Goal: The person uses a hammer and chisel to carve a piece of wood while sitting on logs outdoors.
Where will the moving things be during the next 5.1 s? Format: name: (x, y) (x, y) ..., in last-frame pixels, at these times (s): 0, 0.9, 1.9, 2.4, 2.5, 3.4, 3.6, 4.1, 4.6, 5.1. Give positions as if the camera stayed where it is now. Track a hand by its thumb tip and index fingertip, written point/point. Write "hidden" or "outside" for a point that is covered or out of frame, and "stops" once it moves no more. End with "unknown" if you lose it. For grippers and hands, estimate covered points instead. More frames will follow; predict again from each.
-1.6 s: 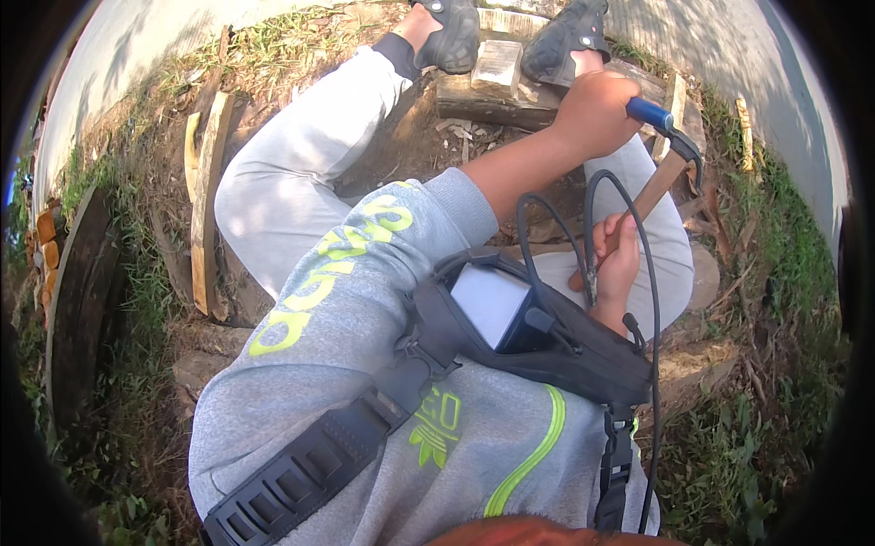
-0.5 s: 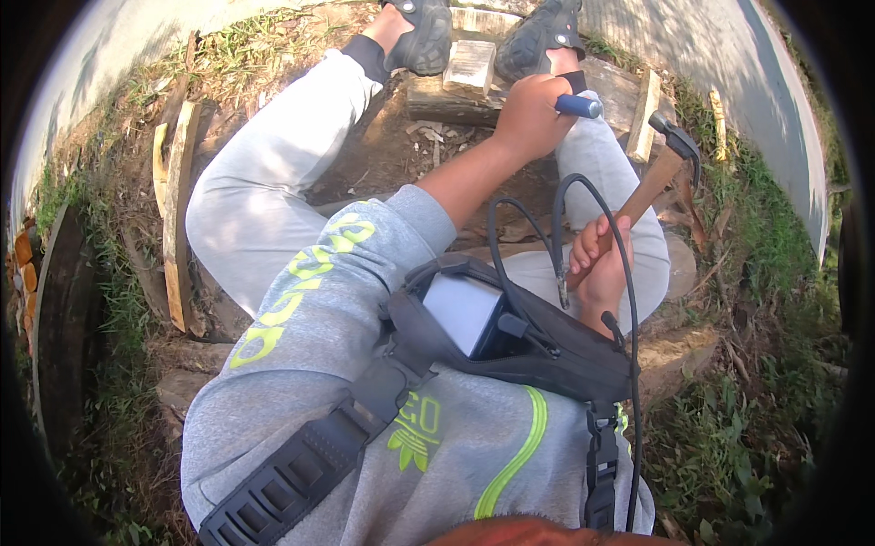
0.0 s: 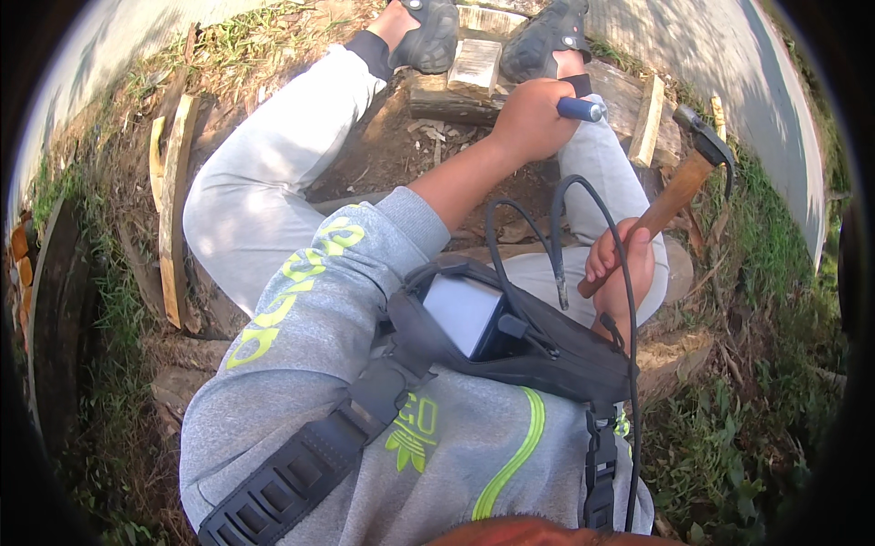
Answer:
claw hammer with wooden handle: (670, 202) (669, 239) (637, 196) (629, 190) (658, 213) (657, 219) (637, 200) (646, 211) (661, 222) (665, 227)
right hand: (648, 226)/(618, 238) (627, 249)/(604, 251) (603, 229)/(586, 246) (609, 237)/(592, 249) (616, 234)/(598, 248) (624, 244)/(599, 251) (611, 235)/(589, 246) (611, 244)/(588, 255) (622, 247)/(597, 255) (621, 239)/(597, 250)

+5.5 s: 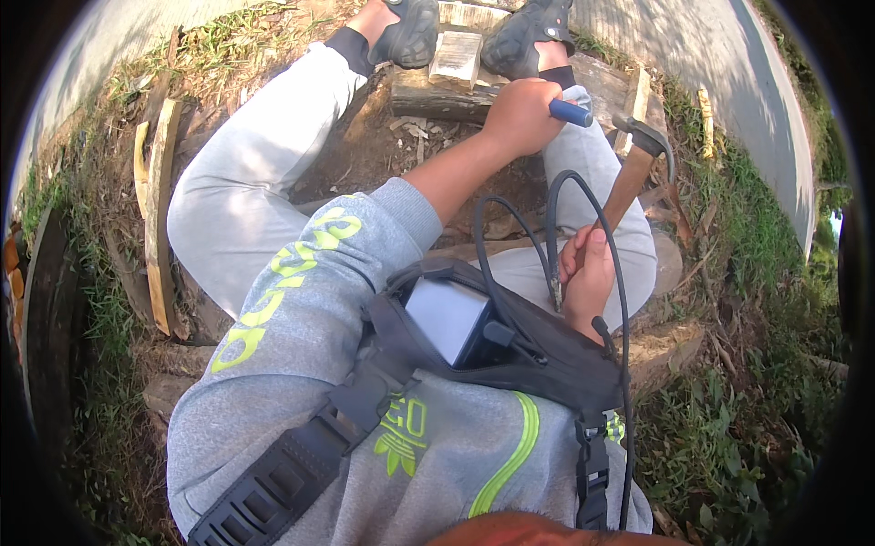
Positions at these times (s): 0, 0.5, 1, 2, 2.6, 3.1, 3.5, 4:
claw hammer with wooden handle: (623, 191) (637, 208) (641, 222) (622, 191) (633, 205) (606, 187) (641, 223) (604, 188)
right hand: (605, 228)/(577, 242) (607, 234)/(584, 245) (613, 244)/(585, 247) (600, 226)/(580, 241) (609, 224)/(584, 237) (590, 216)/(570, 235) (611, 233)/(584, 239) (588, 220)/(568, 241)

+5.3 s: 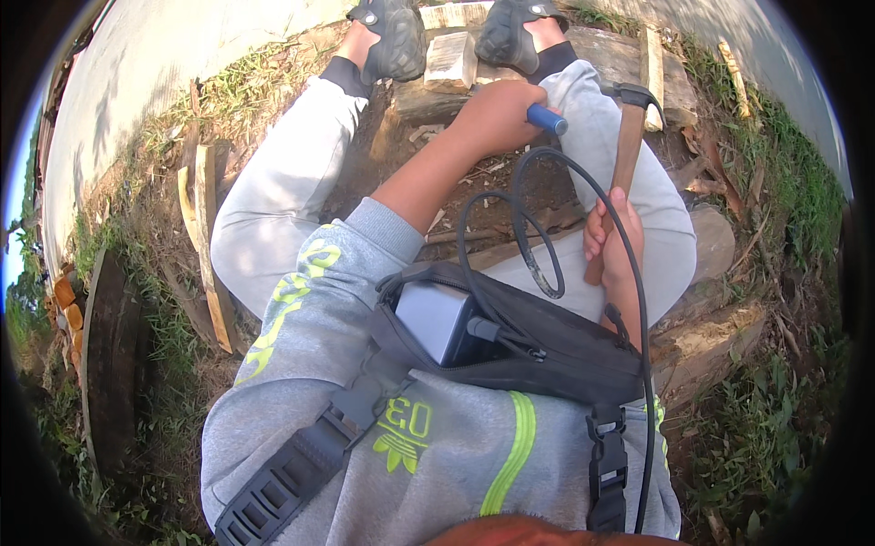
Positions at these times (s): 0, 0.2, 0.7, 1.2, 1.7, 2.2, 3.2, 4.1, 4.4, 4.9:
chisel with blue handle: (533, 115) (516, 121) (382, 17) (351, 38) (380, 14) outside (364, 53) (341, 11) (545, 26) outside
left hand: (556, 117)/(532, 115) (545, 122)/(517, 121) outside/(401, 1) outside outside outside (363, 29)/(372, 36) outside (580, 27)/(540, 17) outside
right hand: (620, 187)/(600, 210) (630, 184)/(607, 205) (621, 182)/(602, 205) (635, 187)/(615, 207) (630, 175)/(612, 200) (626, 176)/(612, 197) (624, 184)/(606, 207) stops

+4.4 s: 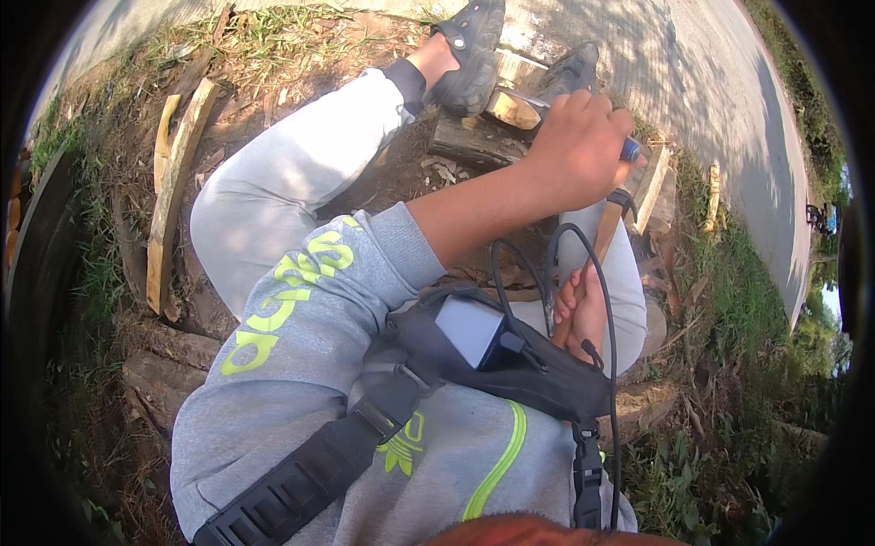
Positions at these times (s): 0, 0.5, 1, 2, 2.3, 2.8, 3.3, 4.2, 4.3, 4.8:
claw hammer with wooden handle: (600, 246) (597, 251) (597, 249) (596, 249) (595, 248) (612, 230) (664, 80) (665, 11) (679, 9) (696, 13)
chisel with blue handle: (615, 142) (464, 6) (491, 46) (493, 76) (483, 67) (483, 38) (513, 10) outside outside outside
left hand: (641, 158)/(616, 133) outside/(502, 14) (532, 46)/(524, 55) (540, 81)/(529, 89) (528, 72)/(517, 78) (522, 38)/(513, 44) (539, 2)/(537, 9) outside outside outside
right hand: (596, 264)/(575, 282) (591, 268)/(574, 282) (589, 267)/(572, 281) (590, 265)/(570, 282) (589, 265)/(569, 282) (602, 251)/(582, 272) (653, 133)/(665, 127) (685, 40)/(697, 60) (679, 47)/(691, 69) (691, 50)/(690, 75)

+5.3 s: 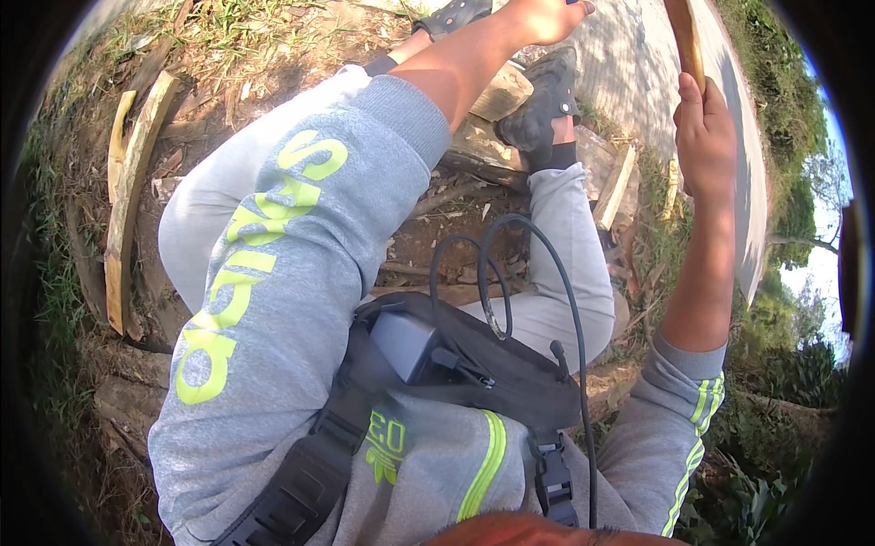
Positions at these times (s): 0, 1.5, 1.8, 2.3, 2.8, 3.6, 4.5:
claw hammer with wooden handle: (688, 45) (652, 59) (663, 58) (663, 60) (663, 68) (649, 179) (521, 183)
chisel with blue handle: (571, 3) (559, 15) (558, 17) (557, 19) (556, 24) (528, 140) (494, 17)
left hand: (589, 3)/outside (576, 14)/outside (573, 14)/outside (573, 20)/(567, 5) (571, 28)/(567, 10) (564, 141)/(532, 141) (530, 25)/(524, 32)
right hand: (682, 76)/(681, 97) (656, 84)/(662, 99) (664, 83)/(664, 97) (654, 87)/(658, 98) (658, 95)/(653, 107) (635, 205)/(618, 212) (520, 217)/(532, 226)

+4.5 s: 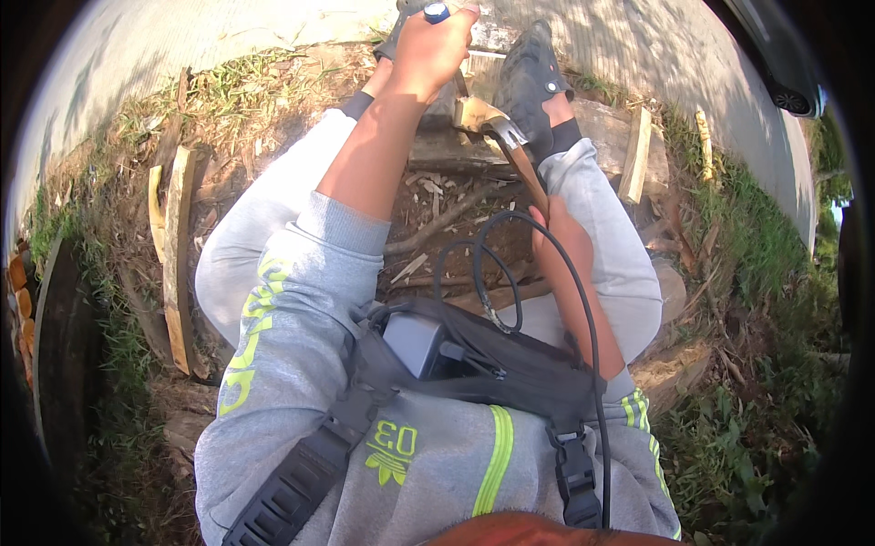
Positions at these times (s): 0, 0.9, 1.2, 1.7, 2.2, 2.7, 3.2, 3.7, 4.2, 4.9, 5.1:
claw hammer with wooden handle: (526, 175) (539, 157) (524, 165) (526, 165) (543, 148) (537, 158) (526, 181) (535, 144) (535, 147) (678, 53) (612, 44)
chisel with blue handle: (437, 19) (444, 28) (438, 29) (487, 16) (474, 18) (481, 15) (477, 18) (473, 52) (475, 5) (479, 23) (501, 25)
left hand: (472, 14)/(474, 23) (476, 24)/(471, 46) (472, 19)/(464, 42) (518, 12)/(507, 23) (503, 6)/(492, 12) (514, 13)/(502, 20) (499, 6)/(486, 15) outside outside/(487, 5) (513, 16)/(496, 7) (529, 32)/(511, 34)
right hand: (533, 210)/(548, 217) (536, 187)/(546, 184) (526, 193)/(541, 199) (528, 196)/(543, 200) (546, 179)/(557, 179) (543, 185)/(556, 186) (534, 214)/(545, 214) (540, 177)/(556, 183) (537, 177)/(551, 184) (669, 103)/(653, 119) (613, 96)/(626, 101)

